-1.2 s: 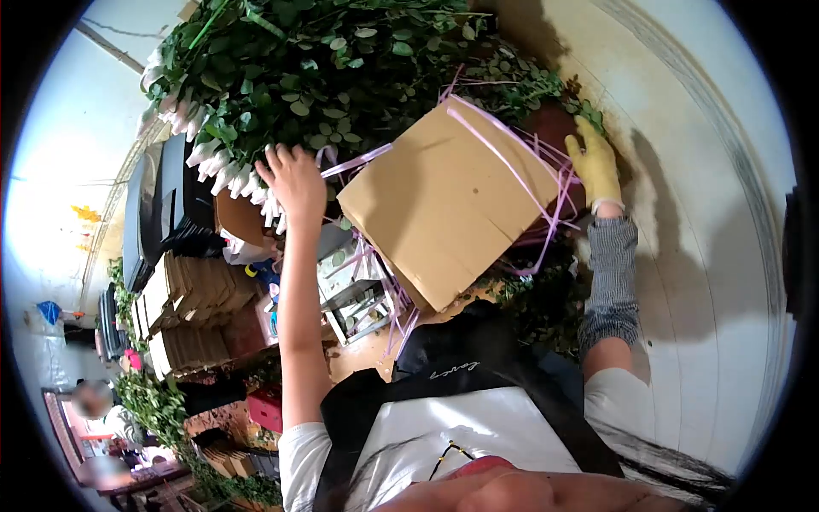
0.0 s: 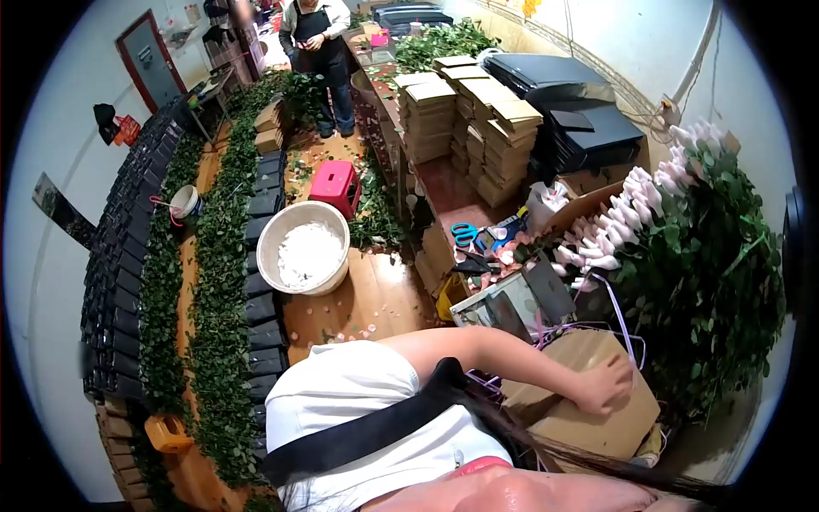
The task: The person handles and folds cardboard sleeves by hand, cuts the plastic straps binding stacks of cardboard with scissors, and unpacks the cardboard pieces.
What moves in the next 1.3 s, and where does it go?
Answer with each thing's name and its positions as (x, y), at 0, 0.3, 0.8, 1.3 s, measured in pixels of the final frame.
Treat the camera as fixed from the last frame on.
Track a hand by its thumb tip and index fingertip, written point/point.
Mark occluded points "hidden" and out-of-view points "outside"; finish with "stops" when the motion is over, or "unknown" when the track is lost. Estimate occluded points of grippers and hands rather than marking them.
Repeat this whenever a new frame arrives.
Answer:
brown cardboard sleeve sheet: (596, 402) (600, 411) stops
left hand: (601, 419)/(627, 394) (591, 429)/(616, 414) (588, 431)/(612, 411) (592, 419)/(611, 401)
right hand: (663, 420)/(665, 417) (650, 436)/(648, 434) (656, 430)/(657, 426) (646, 412)/(655, 408)

